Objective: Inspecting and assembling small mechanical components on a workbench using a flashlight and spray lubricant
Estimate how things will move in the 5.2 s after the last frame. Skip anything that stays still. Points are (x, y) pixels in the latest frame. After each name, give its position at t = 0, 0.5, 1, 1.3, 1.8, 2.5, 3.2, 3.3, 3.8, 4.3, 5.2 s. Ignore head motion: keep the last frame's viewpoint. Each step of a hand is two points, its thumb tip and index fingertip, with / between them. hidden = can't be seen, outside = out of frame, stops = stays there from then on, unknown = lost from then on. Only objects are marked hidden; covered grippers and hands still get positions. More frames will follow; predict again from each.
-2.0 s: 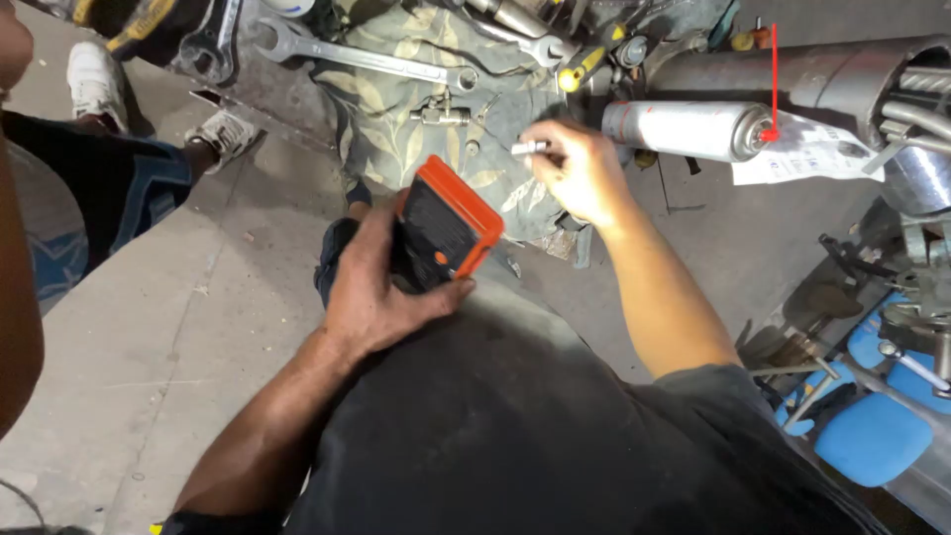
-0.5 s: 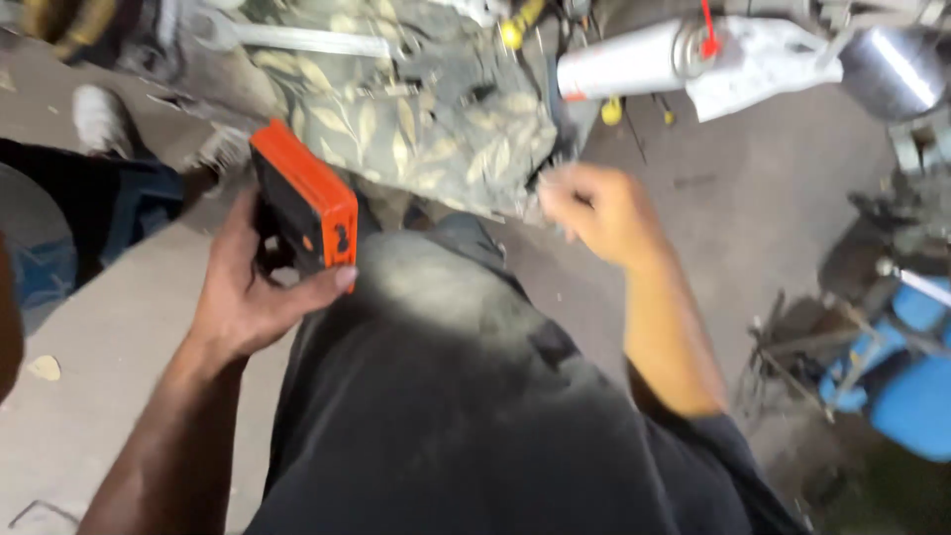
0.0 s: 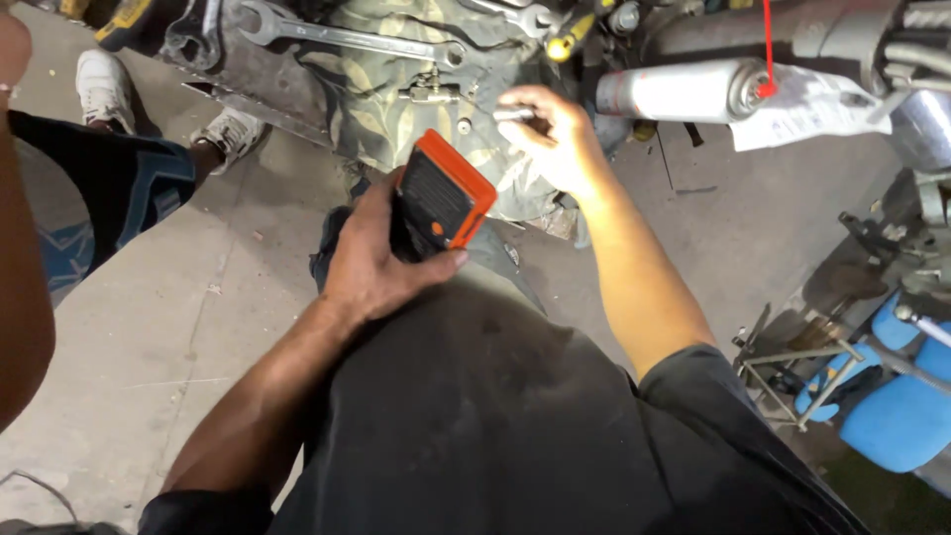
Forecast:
orange and black work light: (443, 198) (480, 215) (476, 200) (474, 203) (462, 203) (456, 197) (465, 190) (469, 189) (483, 202) (454, 192) (422, 200)
hollow steel sleeve nut: (516, 113) (564, 152) (567, 161) (562, 154) (574, 137) (571, 135) (580, 126) (590, 128) (591, 128) (568, 120) (518, 113)
left hand: (456, 255)/(412, 172) (491, 284)/(441, 166) (479, 265)/(423, 156) (478, 270)/(425, 160) (470, 269)/(417, 158) (462, 266)/(418, 156) (461, 261)/(424, 150) (465, 255)/(428, 149) (473, 257)/(444, 146) (456, 255)/(411, 149) (436, 264)/(377, 163)
right hand: (505, 130)/(501, 104) (562, 176)/(568, 141) (557, 176)/(576, 148) (556, 168)/(577, 142) (568, 159)/(587, 125) (560, 148)/(582, 120) (570, 142)/(595, 112) (576, 145)/(604, 113) (585, 139)/(602, 114) (561, 145)/(572, 110) (506, 123)/(513, 105)

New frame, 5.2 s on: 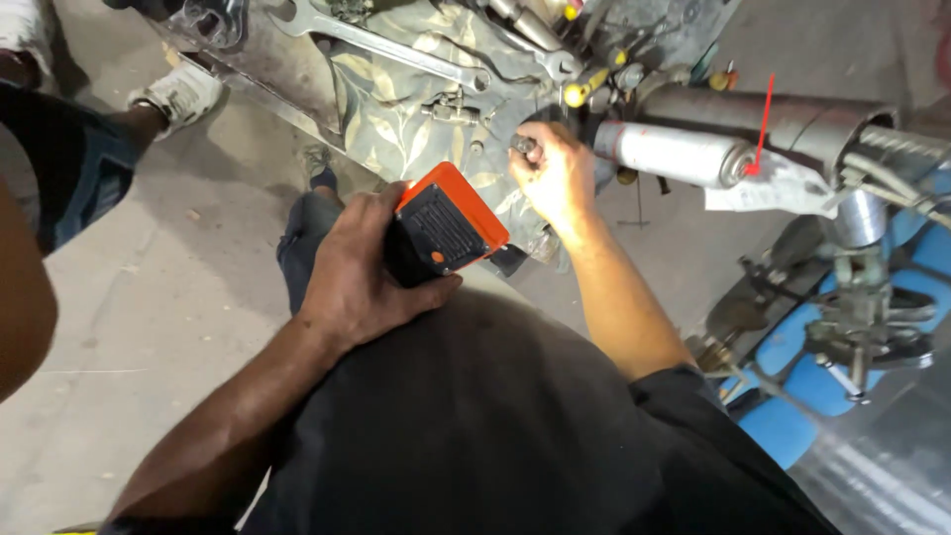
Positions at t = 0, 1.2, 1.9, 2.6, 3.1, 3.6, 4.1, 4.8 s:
orange and black work light: (446, 226) (404, 194) (497, 105) outside hidden hidden hidden hidden
hollow steel sleeve nut: (523, 146) (524, 149) hidden hidden hidden hidden (508, 149) (513, 224)
left hand: (450, 289)/(405, 183) (433, 260)/(397, 144) (459, 152)/(536, 50) (345, 160)/(384, 78) (290, 198)/(317, 156) (297, 211)/(315, 177) (377, 232)/(386, 209) outside
right hand: (510, 153)/(520, 137) (514, 164)/(525, 139) (513, 169)/(595, 68) outside unknown

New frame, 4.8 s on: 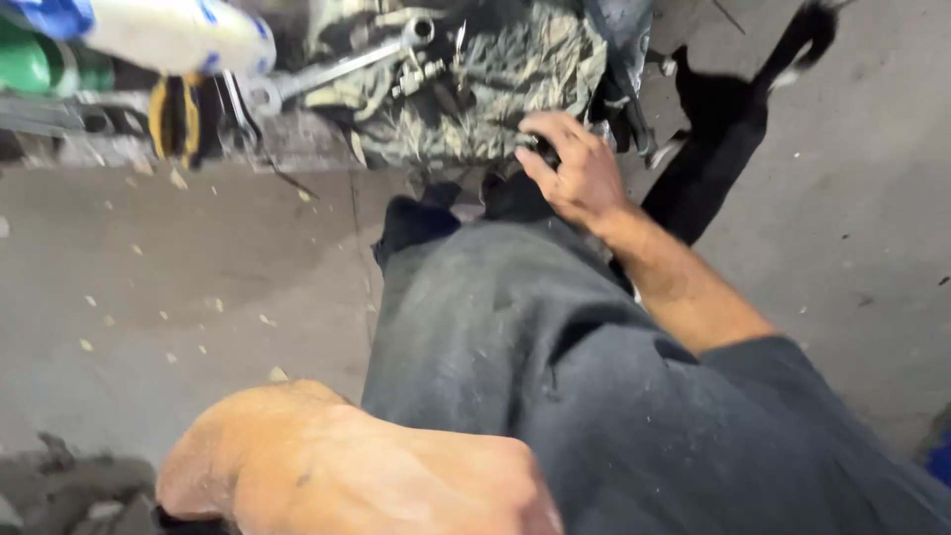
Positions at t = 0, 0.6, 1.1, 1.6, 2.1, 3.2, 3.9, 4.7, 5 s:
hollow steel sleeve nut: (535, 144) (651, 154) (625, 121) (612, 117) (631, 111) (647, 120) (636, 123) (622, 128) (621, 129)
ball-peen hammer: (617, 82) (617, 82) (617, 82) (617, 82) (617, 82) (617, 82) (616, 67) (565, 181) (579, 171)
left hand: outside (579, 198)/(563, 176) (597, 126)/(595, 117) (613, 121)/(613, 112) (559, 110)/(558, 103) (613, 129)/(615, 82) (638, 58)/(599, 52) (567, 213)/(558, 232) (582, 203)/(551, 220)
right hand: (516, 158)/(520, 135) (630, 156)/(647, 145) (626, 140)/(618, 109) (617, 118)/(605, 95) (620, 122)/(616, 94) (640, 143)/(645, 83) (640, 174)/(637, 139) (601, 139)/(608, 116) (596, 137)/(603, 115)

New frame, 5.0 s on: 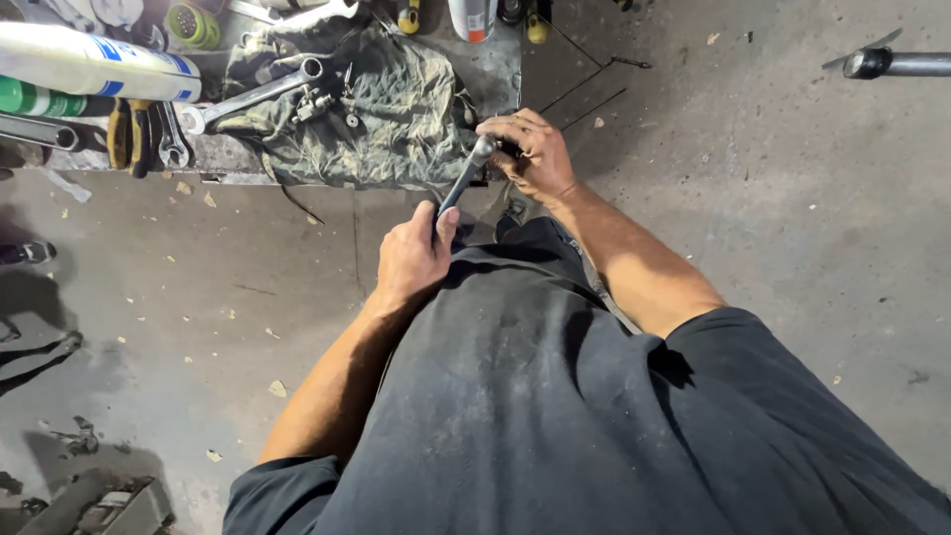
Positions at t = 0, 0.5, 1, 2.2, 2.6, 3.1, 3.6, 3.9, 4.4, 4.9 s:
ball-peen hammer: (458, 184) (459, 182) (461, 182) (448, 238) (420, 190) (414, 177) (428, 157) (442, 160) (453, 179) (450, 185)
left hand: (453, 213)/(433, 229) (453, 214)/(435, 226) (455, 210)/(437, 224) (435, 257)/(432, 235) (416, 210)/(409, 224) (412, 205)/(403, 220) (423, 187)/(413, 205) (435, 187)/(419, 205) (442, 208)/(420, 218) (432, 215)/(421, 220)

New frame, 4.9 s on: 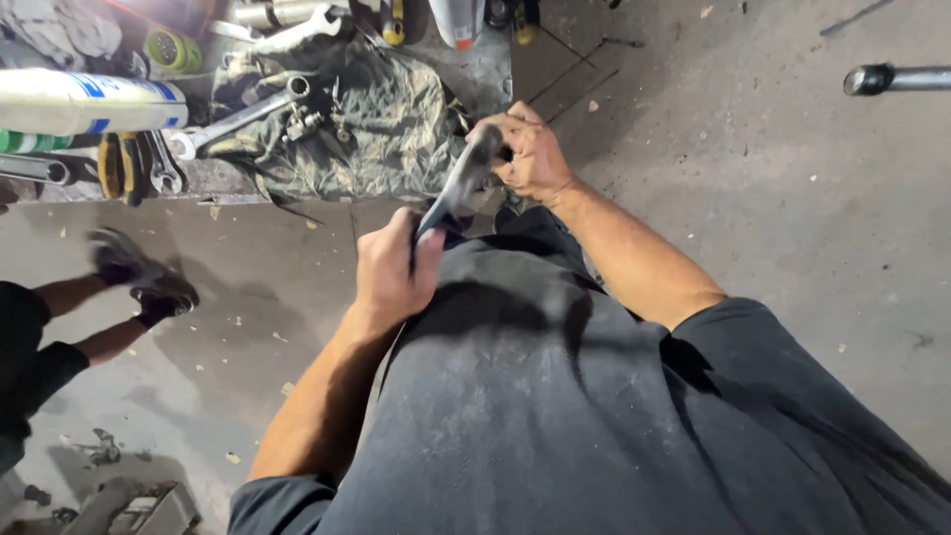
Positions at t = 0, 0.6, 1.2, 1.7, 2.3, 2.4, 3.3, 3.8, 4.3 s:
hollow steel sleeve nut: (502, 149) (502, 147) (498, 148) (485, 146) (480, 150) (482, 149) (490, 139) (492, 128) (493, 131)
ball-peen hammer: (450, 201) (452, 192) (448, 192) (400, 160) (388, 54) (389, 27) (442, 40) stops
left hand: (434, 233)/(423, 237) (442, 228)/(423, 238) (443, 222)/(420, 235) (403, 195)/(395, 200) (410, 87)/(364, 34) (408, 41)/outside (441, 151)/(437, 137) (452, 172)/(444, 138) (473, 157)/(471, 126)
right hand: (486, 160)/(476, 138) (500, 161)/(472, 138) (486, 159)/(474, 134) (472, 159)/(470, 133) (468, 149)/(469, 136) (463, 152)/(464, 137) (495, 171)/(475, 116) (482, 142)/(480, 117) (486, 144)/(486, 116)

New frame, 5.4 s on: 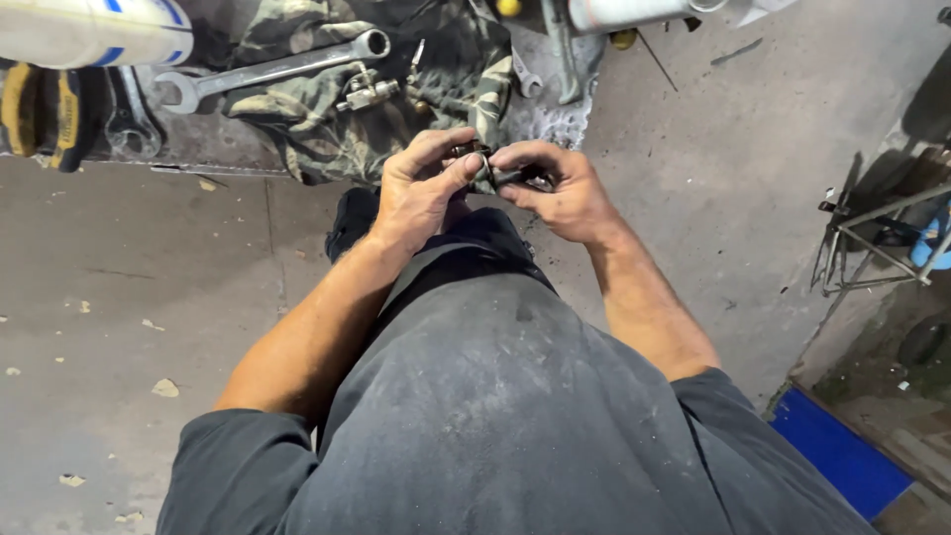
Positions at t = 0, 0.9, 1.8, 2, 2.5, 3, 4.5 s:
hollow steel sleeve nut: (532, 177) (554, 153) (482, 127) (488, 130) (502, 127) (485, 104) hidden
small steel injector nozzle: (467, 152) (409, 149) (415, 149) (420, 144) (435, 148) (417, 141) (393, 82)
left hand: (478, 156)/(470, 130) (423, 157)/(414, 136) (410, 148)/(420, 142) (417, 145)/(428, 146) (434, 149)/(442, 154) (402, 130)/(423, 147) (399, 87)/(411, 81)
right hand: (500, 190)/(503, 157) (539, 168)/(544, 139) (473, 139)/(480, 111) (484, 144)/(488, 114) (504, 142)/(510, 120) (470, 102)/(469, 83) (385, 82)/(390, 59)

